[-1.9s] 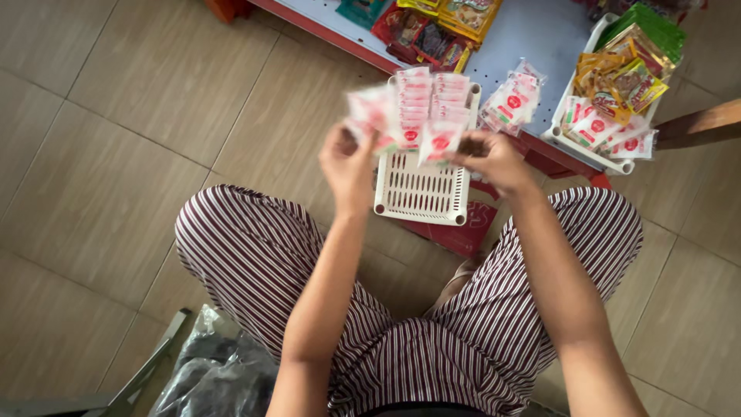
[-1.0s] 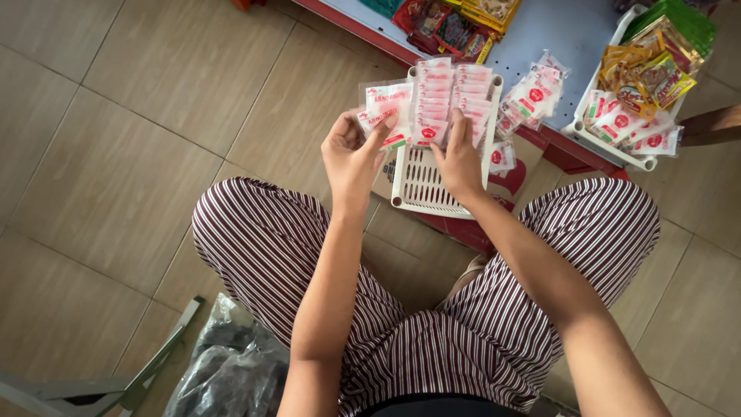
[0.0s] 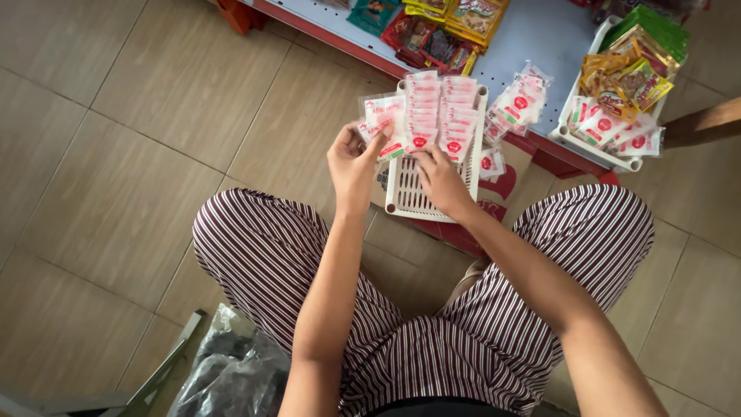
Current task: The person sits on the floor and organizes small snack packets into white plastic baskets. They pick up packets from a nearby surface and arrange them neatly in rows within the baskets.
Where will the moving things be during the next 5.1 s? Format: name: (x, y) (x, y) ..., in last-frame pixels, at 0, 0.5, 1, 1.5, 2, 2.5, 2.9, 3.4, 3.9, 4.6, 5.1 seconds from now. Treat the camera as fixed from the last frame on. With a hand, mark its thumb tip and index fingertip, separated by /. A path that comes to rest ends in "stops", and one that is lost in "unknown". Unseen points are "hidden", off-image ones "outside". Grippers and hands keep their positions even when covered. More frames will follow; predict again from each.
white and red seasoning packet: (387, 124) (430, 150) (449, 149) (451, 142) (442, 142) (420, 149) stops
white and red seasoning packet: (365, 132) (392, 138) (417, 144) (417, 140) (412, 136) (386, 118) (386, 119) (388, 122) (401, 129) (453, 157) (482, 146)
left hand: (386, 130)/(377, 122) (427, 151)/(415, 144) (424, 151)/(423, 142) (435, 161)/(423, 142) (422, 156)/(414, 142) (395, 136)/(389, 124) (394, 135)/(388, 127) (397, 137)/(390, 133) (399, 141)/(399, 135) (453, 173)/(448, 157) (419, 149)/(415, 141)
right hand: (420, 171)/(414, 156) (453, 163)/(449, 161) (460, 163)/(463, 147) (452, 158)/(451, 147) (443, 166)/(437, 153) (421, 166)/(431, 161) (420, 167)/(448, 141) (417, 172)/(420, 161) (451, 161)/(453, 146) (461, 173)/(459, 162) (489, 154)/(490, 146)

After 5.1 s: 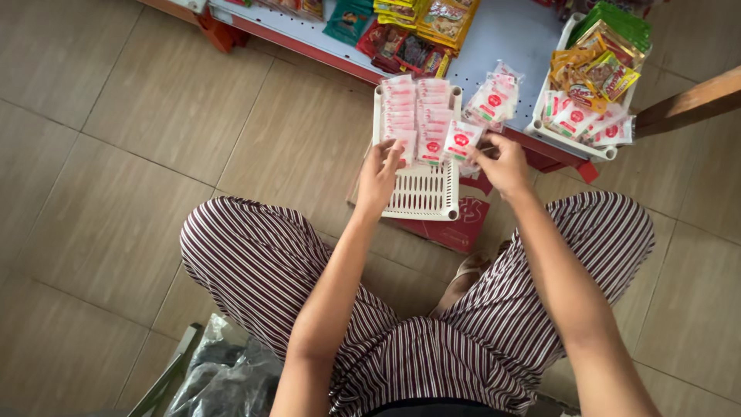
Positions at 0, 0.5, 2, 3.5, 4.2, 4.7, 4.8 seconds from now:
white and red seasoning packet: (461, 141) (434, 147) (433, 145) hidden hidden hidden hidden
white and red seasoning packet: (470, 159) (470, 159) (470, 159) (443, 148) (433, 153) stops
left hand: (398, 147)/(395, 141) (391, 155)/(391, 152) (396, 153)/(397, 149) (430, 158)/(429, 148) (427, 167)/(415, 151) (423, 162)/(420, 155) (422, 160)/(421, 152)
right hand: (468, 148)/(470, 141) (442, 158)/(457, 137) (436, 174)/(426, 154) (465, 147)/(456, 137) (453, 150)/(447, 146) (440, 174)/(437, 160) (438, 177)/(435, 163)

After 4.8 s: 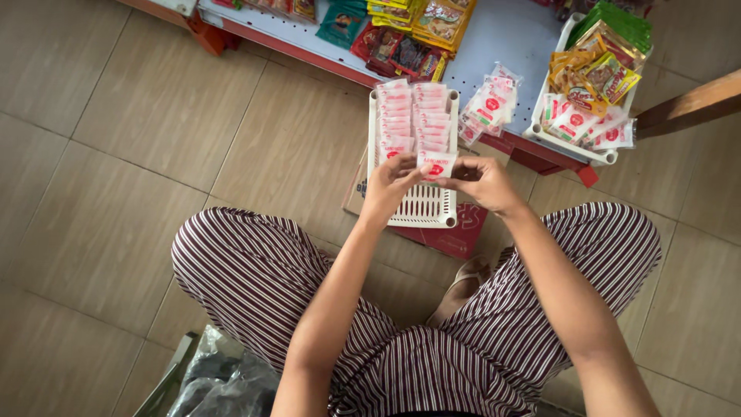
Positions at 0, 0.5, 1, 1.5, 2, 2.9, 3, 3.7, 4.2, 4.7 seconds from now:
white and red seasoning packet: hidden hidden hidden hidden hidden hidden hidden (490, 110) (517, 107) (478, 138)
left hand: (425, 167)/(424, 159) (422, 159)/(419, 152) (410, 152)/(411, 143) (398, 157)/(408, 160) (404, 161)/(412, 164) (428, 156)/(423, 129) (440, 152)/(434, 125) (458, 162)/(447, 132) (456, 156)/(447, 132) (447, 166)/(431, 134)
right hand: (441, 184)/(437, 170) (440, 172)/(437, 159) (441, 162)/(443, 157) (435, 173)/(452, 153) (426, 175)/(435, 155) (488, 115)/(513, 83) (485, 116)/(516, 83) (481, 124)/(501, 96) (504, 115)/(525, 102) (474, 144)/(488, 124)

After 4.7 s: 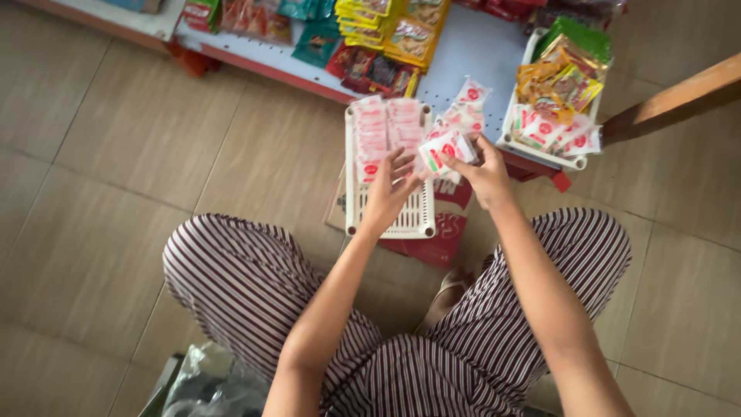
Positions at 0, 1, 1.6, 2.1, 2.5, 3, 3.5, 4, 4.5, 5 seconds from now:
white and red seasoning packet: (447, 152) (403, 159) (419, 141) (402, 160) (385, 167) (384, 168) (380, 170) (377, 169) stops
white and red seasoning packet: hidden hidden (390, 164) (360, 159) (362, 160) (361, 160) (352, 160) (386, 161) (428, 167) (437, 148)
white and red seasoning packet: hidden hidden (371, 142) (344, 127) (347, 131) (348, 132) (333, 129) (388, 149) (403, 157) (360, 139)
left hand: (419, 179)/(403, 149) (391, 176)/(383, 162) (377, 159)/(369, 157) (349, 146)/(340, 140) (352, 149)/(344, 146) (350, 149)/(342, 146) (335, 150)/(331, 150) (392, 172)/(383, 164) (398, 168)/(387, 161) (356, 151)/(349, 148)
right hand: (443, 157)/(455, 138) (420, 157)/(415, 153) (432, 144)/(434, 139) (418, 156)/(417, 152) (390, 161)/(393, 153) (379, 182)/(391, 151) (382, 187)/(385, 163) (390, 194)/(396, 154) (416, 182)/(413, 156) (430, 166)/(436, 145)

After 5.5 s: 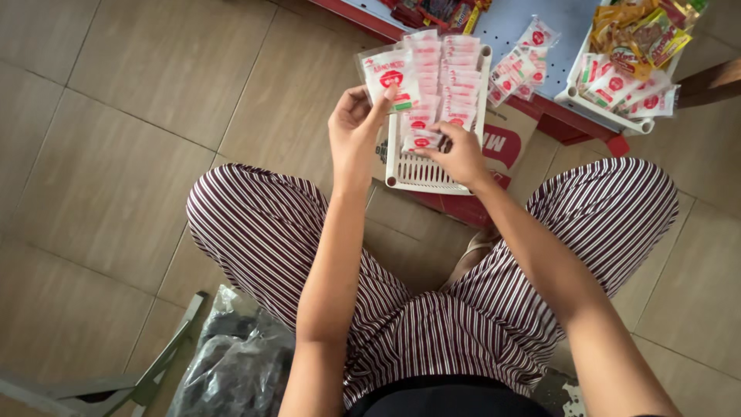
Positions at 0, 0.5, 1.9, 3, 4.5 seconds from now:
white and red seasoning packet: (391, 80) (384, 83) (429, 107) (459, 130) (467, 136)
left hand: (389, 93)/(382, 88) (385, 97)/(381, 90) (417, 116)/(411, 110) (424, 160)/(422, 138) (452, 130)/(451, 108)
right hand: (418, 153)/(428, 131) (415, 147)/(420, 120) (465, 130)/(465, 104) (449, 156)/(453, 131) (515, 97)/(538, 66)

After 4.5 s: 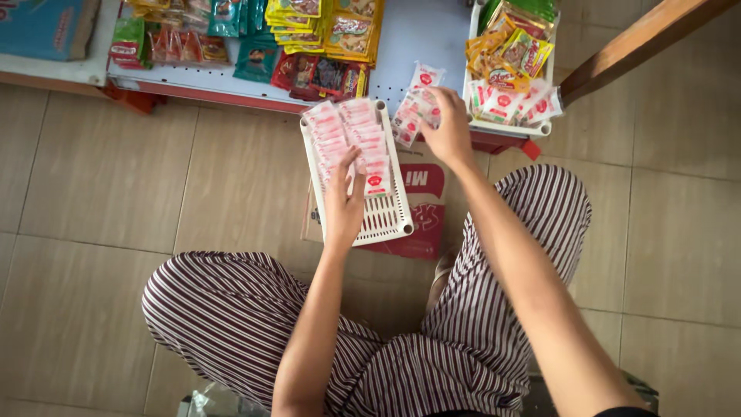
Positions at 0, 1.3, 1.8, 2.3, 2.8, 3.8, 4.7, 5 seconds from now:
white and red seasoning packet: hidden (374, 160) (368, 154) (343, 154) (391, 155) (364, 156) (382, 175) (382, 177)
small bunch of white and red packets: hidden (374, 177) (369, 189) (344, 172) (350, 157) (351, 166) (319, 157) (321, 159)
left hand: (363, 172)/(357, 153) (367, 173)/(356, 157) (363, 173)/(351, 166) (334, 164)/(338, 160) (333, 160)/(339, 154) (355, 167)/(350, 159) (310, 160)/(313, 155) (312, 161)/(315, 155)
right hand: (416, 122)/(423, 92) (388, 164)/(378, 157) (374, 182)/(364, 155) (386, 163)/(384, 157) (400, 135)/(393, 135) (380, 169)/(379, 160) (391, 183)/(395, 161) (392, 194)/(371, 177)

